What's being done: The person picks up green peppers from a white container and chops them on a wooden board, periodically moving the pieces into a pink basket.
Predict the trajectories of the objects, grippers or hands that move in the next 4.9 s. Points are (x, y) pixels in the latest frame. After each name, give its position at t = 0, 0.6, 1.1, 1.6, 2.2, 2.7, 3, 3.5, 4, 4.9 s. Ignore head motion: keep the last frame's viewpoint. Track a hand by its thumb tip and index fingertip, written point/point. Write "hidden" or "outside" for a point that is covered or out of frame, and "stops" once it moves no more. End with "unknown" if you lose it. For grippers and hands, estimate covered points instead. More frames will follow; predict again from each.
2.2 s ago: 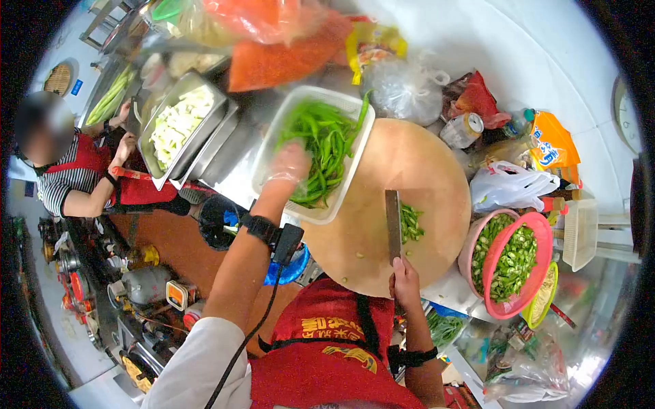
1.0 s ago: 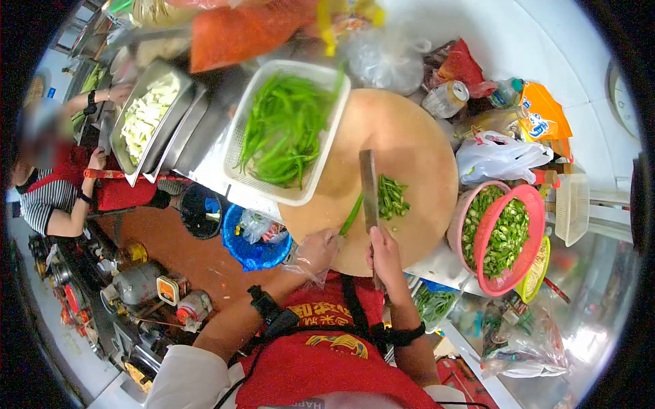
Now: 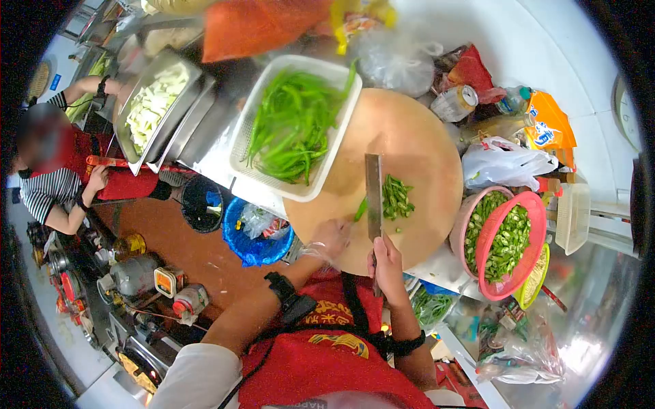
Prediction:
steel cleaver: (374, 196) (367, 203) (360, 204) (382, 204) (383, 203) (385, 202) (382, 201) (373, 202) (369, 204) (365, 210)
long green pepper: hidden hidden hidden hidden hidden (351, 194) (360, 216) (359, 216) (358, 214) (353, 215)
left hand: (351, 225)/(348, 231) (354, 223)/(352, 220) (350, 227)/(348, 224) (231, 202)/(227, 205) (328, 106)/(313, 106) (335, 217)/(334, 220) (343, 238)/(341, 231) (348, 237)/(349, 224) (351, 231)/(352, 224) (352, 227)/(349, 226)
right hand: (376, 236)/(367, 241) (374, 242)/(367, 236) (371, 244)/(365, 241) (390, 238)/(383, 250) (386, 240)/(380, 236) (389, 237)/(382, 244) (385, 238)/(377, 241) (378, 240)/(370, 243) (374, 244)/(368, 241) (372, 250)/(364, 247)

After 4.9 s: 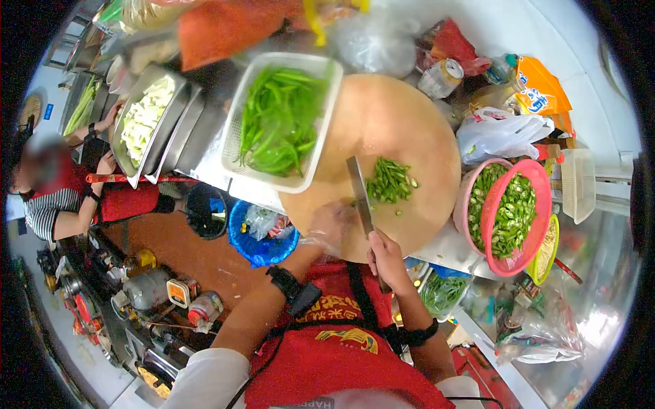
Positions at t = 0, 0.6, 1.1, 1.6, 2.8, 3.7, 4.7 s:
steel cleaver: (360, 195) (369, 195) (379, 191) (379, 190) (366, 191) (371, 191) (363, 193)
long green pepper: hidden hidden hidden (273, 133) (346, 203) (355, 205) (354, 200)
left hand: (349, 215)/(347, 214) (329, 217)/(323, 217) (240, 163)/(237, 164) (278, 155)/(265, 146) (332, 221)/(322, 216) (346, 230)/(344, 223) (350, 213)/(349, 210)
right hand: (371, 235)/(364, 233) (384, 229)/(379, 243) (389, 229)/(384, 226) (388, 228)/(382, 227) (376, 230)/(371, 229) stops

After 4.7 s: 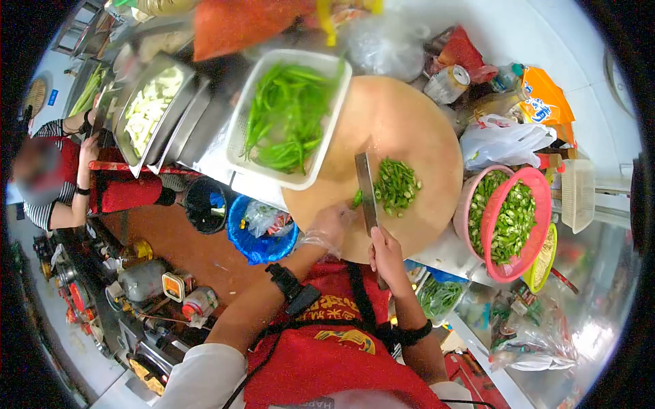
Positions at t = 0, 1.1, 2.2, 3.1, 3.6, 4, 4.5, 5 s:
steel cleaver: (366, 193) (363, 196) (384, 192) stops
left hand: (352, 212)/(351, 210) (345, 213)/(341, 208) (327, 117)/(308, 102) (306, 102)/(293, 91) (270, 110)/(263, 103) (311, 123)/(297, 103) (312, 108)/(309, 95) (297, 89)/(290, 76)
right hand: (375, 229)/(368, 229) (373, 234)/(366, 236) (388, 229)/(383, 232) stops

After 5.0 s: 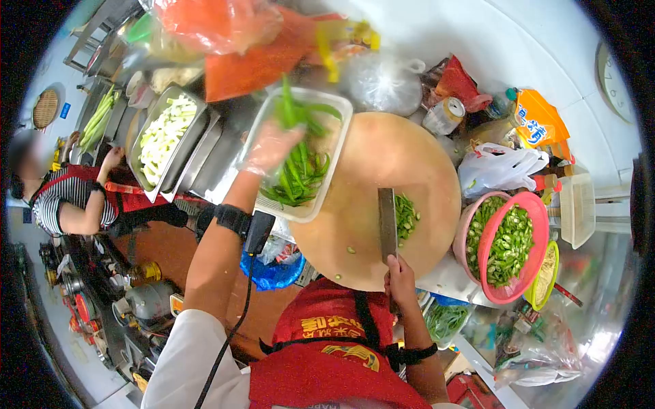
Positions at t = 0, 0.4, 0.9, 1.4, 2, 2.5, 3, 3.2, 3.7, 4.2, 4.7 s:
steel cleaver: (388, 224) (389, 224) (389, 224) (388, 224) (387, 224) (381, 214) (379, 217) (375, 219) (374, 222) (372, 223) (368, 224)
left hand: (302, 131)/(296, 117) (270, 154)/(268, 140) (263, 159)/(263, 147) (291, 172)/(288, 170) (343, 249)/(339, 248) (348, 264)/(347, 268) (346, 263)/(344, 260) (347, 263)/(344, 258) (351, 255)/(349, 253) (355, 248)/(355, 243) (356, 244)/(354, 241)
right hand: (389, 257)/(384, 259) (389, 259)/(387, 258) (390, 257)/(385, 259) (390, 258)/(386, 264) (389, 256)/(382, 258) (384, 249)/(377, 246) (382, 251)/(374, 261) (380, 252)/(372, 252) (380, 254)/(371, 257) (381, 255)/(373, 266) (376, 257)/(368, 257)

